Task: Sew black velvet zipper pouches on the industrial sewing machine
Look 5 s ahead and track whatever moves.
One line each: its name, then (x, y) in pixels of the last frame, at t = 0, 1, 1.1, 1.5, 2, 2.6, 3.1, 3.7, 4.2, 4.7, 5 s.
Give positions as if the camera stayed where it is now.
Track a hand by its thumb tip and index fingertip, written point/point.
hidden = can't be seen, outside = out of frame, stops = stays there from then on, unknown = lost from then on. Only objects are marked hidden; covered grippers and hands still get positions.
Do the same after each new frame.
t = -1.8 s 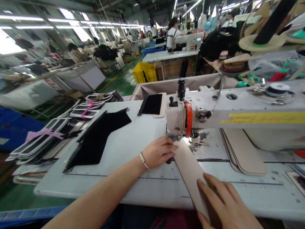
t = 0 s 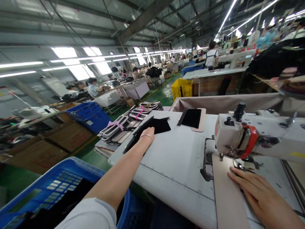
beige rounded leather strip: (229, 194) (241, 222) (242, 224) (242, 221) (243, 220) (242, 219) (242, 219) (241, 217) (238, 216) (234, 202) (235, 203)
black velvet zipper panel: (142, 130) (208, 193) (216, 195) (213, 189) (214, 186) (214, 186) (213, 182) (214, 184) (212, 184) (211, 174) (211, 178)
left hand: (156, 134)/(154, 131) (209, 161)/(209, 158) (215, 162)/(212, 159) (217, 158)/(216, 159) (217, 156)/(216, 158) (218, 155)/(216, 156) outside (220, 171)/(222, 163) (220, 169)/(221, 161) outside/(229, 224) (223, 227)/outside
right hand: (242, 188)/(228, 174) (232, 182)/(221, 167) (233, 183)/(220, 168) (232, 183)/(220, 167) (232, 181)/(222, 166) (232, 180)/(222, 167) (231, 181)/(221, 167) (232, 181)/(222, 169) (231, 182)/(222, 170) outside/(232, 209) outside/(235, 213)

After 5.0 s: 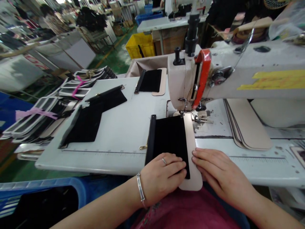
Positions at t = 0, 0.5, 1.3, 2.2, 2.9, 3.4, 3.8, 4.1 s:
beige rounded leather strip: (191, 151) (190, 147) (192, 147) (189, 134) (189, 133) (188, 126) (187, 122) (187, 120)
black velvet zipper panel: (168, 141) (167, 141) (171, 151) (166, 128) (167, 129) (165, 120) (164, 113) (163, 110)
left hand: (182, 175)/(188, 173) (182, 173)/(187, 173) (183, 146)/(187, 136) (185, 156)/(186, 149) (181, 159)/(186, 158) (180, 145)/(184, 145) (179, 135)/(184, 135) (179, 129)/(183, 129)
right hand: (203, 169)/(191, 160) (202, 178)/(185, 167) (201, 176)/(186, 166) (196, 162)/(186, 153) (200, 165)/(186, 158) (195, 159)/(185, 150) (192, 150)/(184, 141) (190, 144)/(184, 134)

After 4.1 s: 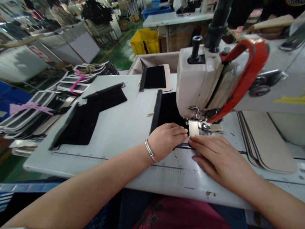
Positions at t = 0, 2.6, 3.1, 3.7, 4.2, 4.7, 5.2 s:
beige rounded leather strip: (270, 141) (204, 168) (192, 168) (193, 170) (192, 155) (193, 165) (192, 170)
black velvet zipper panel: (75, 128) (75, 128) (75, 128) (75, 128) (75, 128) (85, 148) (153, 154)
left hand: (184, 139)/(188, 137) (179, 149)/(188, 143) (174, 136)/(182, 133) (176, 136)/(184, 133) (122, 123)/(127, 120) (108, 121)/(107, 114) (172, 129)/(171, 127)
right hand: (196, 157)/(190, 144) (221, 213)/(217, 185) (207, 152)/(190, 144) (207, 152)/(192, 143) (206, 155)/(195, 145) (202, 153)/(192, 144) (196, 148)/(185, 140)

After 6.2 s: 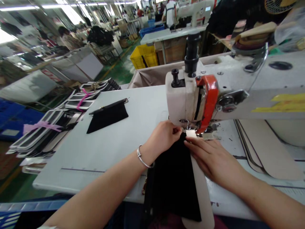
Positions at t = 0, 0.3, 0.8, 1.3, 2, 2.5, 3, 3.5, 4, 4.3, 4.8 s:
beige rounded leather strip: (203, 188) (203, 189) (203, 187) (203, 184) (203, 187) (203, 189) (202, 184) (197, 167) (197, 166) (197, 166) (195, 151)
black velvet zipper panel: (173, 179) (174, 178) (175, 177) (173, 161) (174, 175) (174, 176) (174, 173) (171, 157) (171, 157) (173, 160) (169, 138)
left hand: (180, 132)/(181, 136) (181, 134)/(184, 134) (181, 131)/(182, 133) (186, 218)/(195, 212) (183, 147)/(187, 136) (183, 147)/(186, 137) (183, 144)/(185, 135) (185, 212)/(194, 204) (186, 212)/(193, 206) (186, 174)/(192, 160) (187, 168)/(191, 157)
right hand: (195, 156)/(185, 144) (196, 156)/(185, 143) (195, 154)/(185, 141) (199, 173)/(188, 156) (199, 173)/(188, 155) (199, 172)/(188, 156) (198, 168)/(188, 153) (213, 205)/(197, 190) (215, 208)/(195, 194) (214, 211)/(192, 200) (209, 192)/(191, 180)

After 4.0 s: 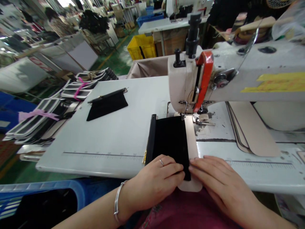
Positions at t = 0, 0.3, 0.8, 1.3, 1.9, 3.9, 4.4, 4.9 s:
beige rounded leather strip: (192, 148) (192, 147) (191, 135) (189, 129) (188, 124) hidden hidden hidden
black velvet zipper panel: (168, 141) (170, 144) (167, 124) (166, 121) (165, 113) hidden hidden hidden
left hand: (181, 182)/(187, 178) (182, 154)/(188, 143) (183, 149)/(187, 140) (181, 148)/(184, 148) (179, 136)/(185, 134) unknown
right hand: (205, 180)/(189, 170) (205, 182)/(186, 174) (201, 168)/(186, 159) (199, 163)/(186, 155) (193, 149)/(185, 140) unknown

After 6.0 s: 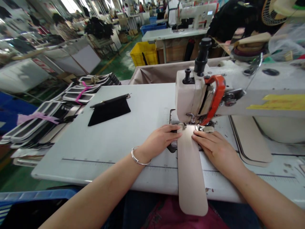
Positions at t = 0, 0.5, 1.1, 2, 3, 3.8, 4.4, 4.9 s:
black velvet zipper panel: (110, 110) (110, 110) (103, 110) (165, 164) (175, 167) (172, 156) (171, 167) (172, 167)
beige rounded leather strip: (192, 170) (192, 170) (191, 162) (194, 171) (199, 177) (198, 173) stops
left hand: (178, 138)/(184, 136) (178, 137)/(183, 135) (122, 117)/(119, 116) (166, 126)/(165, 132) (180, 127)/(180, 128) (178, 197)/(188, 192) (183, 142)/(186, 133) (184, 140)/(186, 132)
right hand: (200, 143)/(191, 136) (200, 143)/(191, 135) (201, 146)/(192, 137) (190, 149)/(183, 139) (192, 148)/(184, 137) (196, 157)/(185, 147) stops

